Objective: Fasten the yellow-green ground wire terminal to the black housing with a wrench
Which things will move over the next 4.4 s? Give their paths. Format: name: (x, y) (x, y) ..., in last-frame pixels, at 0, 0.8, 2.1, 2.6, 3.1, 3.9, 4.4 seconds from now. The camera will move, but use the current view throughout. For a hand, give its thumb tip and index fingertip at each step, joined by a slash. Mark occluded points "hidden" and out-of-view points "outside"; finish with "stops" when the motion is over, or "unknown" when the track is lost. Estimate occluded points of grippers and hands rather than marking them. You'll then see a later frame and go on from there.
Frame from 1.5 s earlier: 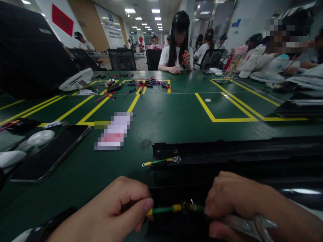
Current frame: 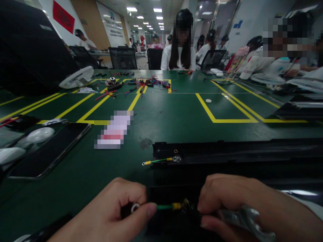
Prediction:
silver wrench: (235, 218) (239, 214) (234, 220) (227, 207) (237, 212) (233, 219) (240, 216)
right hand: (206, 217)/(205, 219) (212, 222)/(219, 223) (204, 219)/(214, 222) (209, 211)/(205, 214) (211, 211)/(216, 214) (203, 217)/(204, 224) (210, 219)/(215, 220)

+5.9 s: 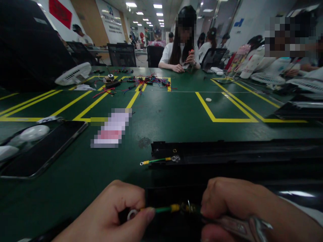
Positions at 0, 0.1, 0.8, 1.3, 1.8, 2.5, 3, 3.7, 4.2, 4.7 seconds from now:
silver wrench: (233, 225) (232, 226) (243, 197) (231, 226) (227, 211) (234, 226) (227, 215) (233, 226) (227, 212) (235, 219)
left hand: (141, 208)/(127, 228) (142, 209)/(127, 229) (140, 208)/(126, 228) (142, 209)/(128, 228) (142, 208)/(129, 229) (146, 203)/(133, 226) (145, 204)/(133, 227) (146, 202)/(132, 224) (144, 203)/(128, 226) (143, 204)/(128, 226)
right hand: (203, 228)/(214, 230) (205, 220)/(210, 225) (209, 205)/(215, 209) (205, 219)/(207, 222) (210, 211)/(206, 219) (210, 227)/(214, 229) (213, 210)/(205, 221) (209, 221)/(211, 225) (213, 209)/(204, 221) (207, 222)/(214, 221)

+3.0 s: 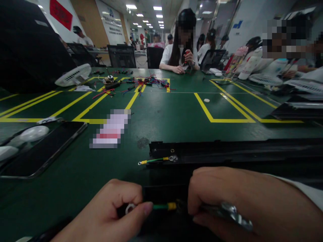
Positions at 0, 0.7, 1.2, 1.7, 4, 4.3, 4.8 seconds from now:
silver wrench: (221, 212) (227, 223) (221, 209) (229, 216) (234, 210) (226, 223) (222, 214)
right hand: (208, 207)/(199, 218) (205, 218)/(205, 222) (208, 207)/(198, 218) (202, 220)/(209, 218) (206, 207)/(205, 208) (204, 221)/(206, 227) (202, 206)/(196, 222)

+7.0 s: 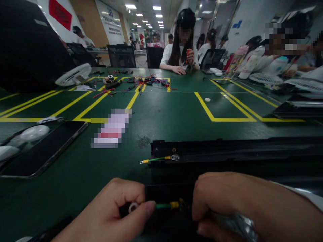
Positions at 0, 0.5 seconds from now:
silver wrench: (227, 222) (234, 216)
right hand: (190, 212)/(195, 221) (202, 217)/(210, 221)

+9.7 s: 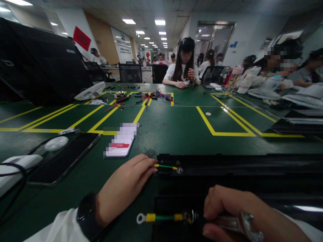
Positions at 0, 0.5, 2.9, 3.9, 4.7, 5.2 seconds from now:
silver wrench: hidden (224, 223) (226, 228) (220, 213) (227, 227) (226, 222)
yellow-green ground wire with ring terminals: (166, 167) (165, 169) (173, 169) hidden hidden hidden
left hand: (154, 169)/(159, 165) (153, 168)/(159, 165) (179, 162)/(180, 163) (180, 165)/(184, 170) (185, 174)/(186, 171) (184, 174)/(187, 174)

